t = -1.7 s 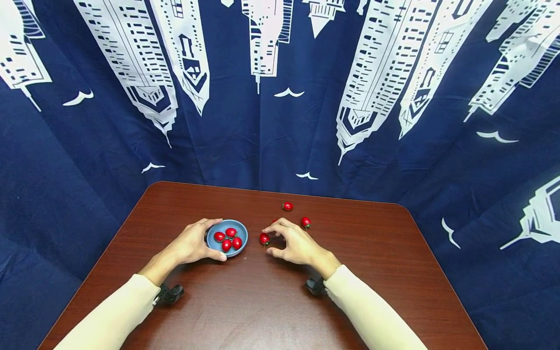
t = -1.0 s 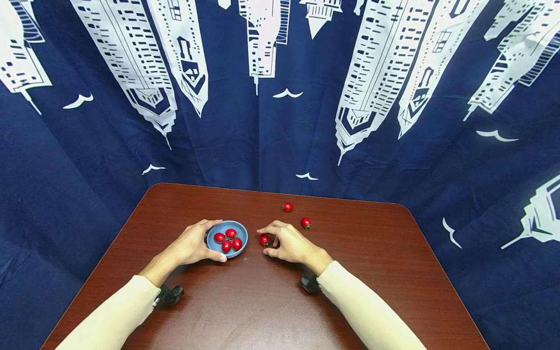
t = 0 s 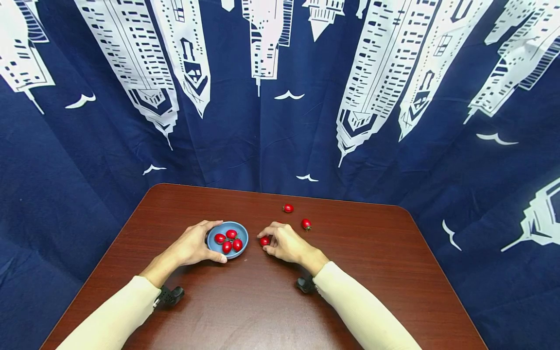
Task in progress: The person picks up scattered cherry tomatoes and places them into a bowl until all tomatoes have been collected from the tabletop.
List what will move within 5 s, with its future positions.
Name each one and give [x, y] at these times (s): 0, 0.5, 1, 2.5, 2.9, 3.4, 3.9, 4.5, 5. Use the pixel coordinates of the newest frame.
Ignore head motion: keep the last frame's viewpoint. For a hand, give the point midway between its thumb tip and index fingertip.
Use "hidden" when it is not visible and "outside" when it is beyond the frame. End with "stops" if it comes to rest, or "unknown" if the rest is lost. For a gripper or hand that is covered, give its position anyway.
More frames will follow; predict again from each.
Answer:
red cherry tomato: [264, 241] [265, 241] [261, 239] [231, 241] [231, 249] stops
right hand: [268, 243] [268, 243] [264, 241] [234, 243] [236, 242] [243, 241] [262, 237] [289, 231] [302, 228]

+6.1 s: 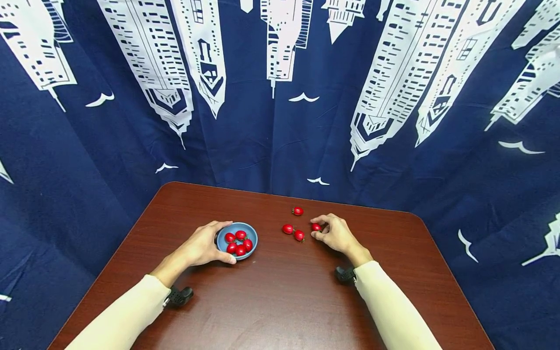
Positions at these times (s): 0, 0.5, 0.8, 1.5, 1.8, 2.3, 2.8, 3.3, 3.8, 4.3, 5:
red cherry tomato: [315, 227] [314, 227] [314, 225] [301, 225] [289, 224] [264, 226] [243, 234] [238, 240] stops
right hand: [318, 229] [318, 228] [318, 226] [303, 225] [291, 225] [267, 227] [247, 235] [242, 236] [246, 236] [254, 235] [278, 233]

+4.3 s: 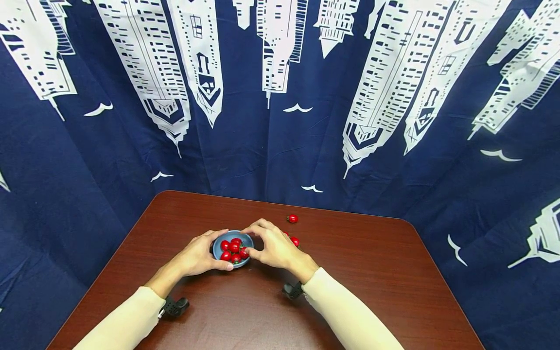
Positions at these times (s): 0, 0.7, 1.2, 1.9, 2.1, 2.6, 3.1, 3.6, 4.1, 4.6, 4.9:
red cherry tomato: [295, 241] [295, 241] [295, 241] [294, 241] [295, 241] [296, 238] [285, 234] [268, 233] [252, 233] [247, 234] [245, 238]
right hand: [250, 242] [273, 239] [289, 238] [298, 242] [300, 242] [301, 240] [290, 237] [273, 234] [256, 234] [250, 235] [249, 235]

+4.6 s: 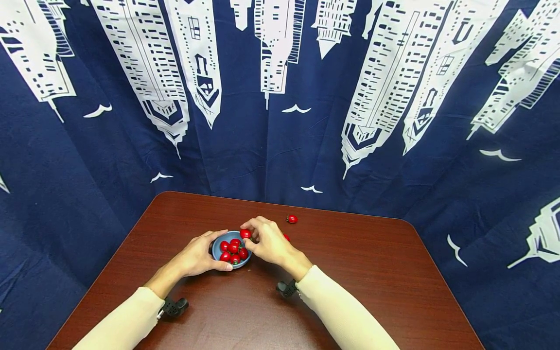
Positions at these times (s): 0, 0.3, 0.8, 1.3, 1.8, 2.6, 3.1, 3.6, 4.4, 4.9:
red cherry tomato: [287, 238] [287, 238] [287, 238] [287, 238] [287, 238] [287, 238] [283, 240] [278, 240] [267, 236] [253, 233]
right hand: [249, 235] [248, 236] [249, 236] [256, 237] [270, 238] [283, 240] [285, 240] [282, 242] [271, 236] [256, 234]

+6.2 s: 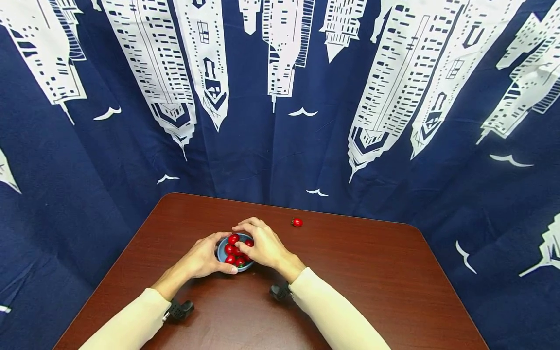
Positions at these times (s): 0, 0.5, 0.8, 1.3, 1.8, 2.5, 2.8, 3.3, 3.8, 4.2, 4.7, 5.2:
red cherry tomato: [297, 223] [297, 223] [297, 223] [297, 223] [297, 223] [297, 223] [297, 223] [297, 226] [296, 226] [294, 226] [286, 226] [267, 230]
right hand: [240, 237] [247, 236] [254, 234] [263, 233] [281, 229] [301, 224] [300, 223] [300, 226] [299, 227] [297, 226] [289, 227] [269, 231]

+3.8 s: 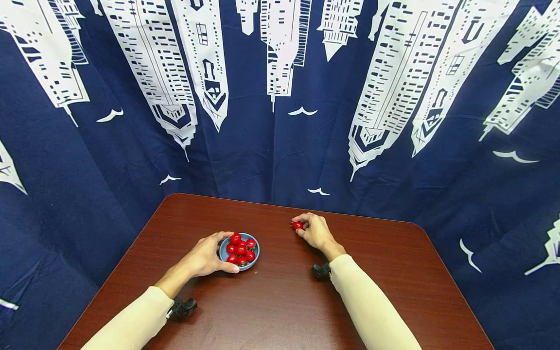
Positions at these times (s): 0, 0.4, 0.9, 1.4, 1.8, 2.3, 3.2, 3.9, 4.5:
red cherry tomato: [297, 226] [295, 225] [287, 225] [267, 230] [252, 235] [236, 243] [228, 251] stops
right hand: [301, 226] [298, 225] [290, 226] [270, 230] [254, 236] [239, 243] [236, 243] [241, 242] [254, 244]

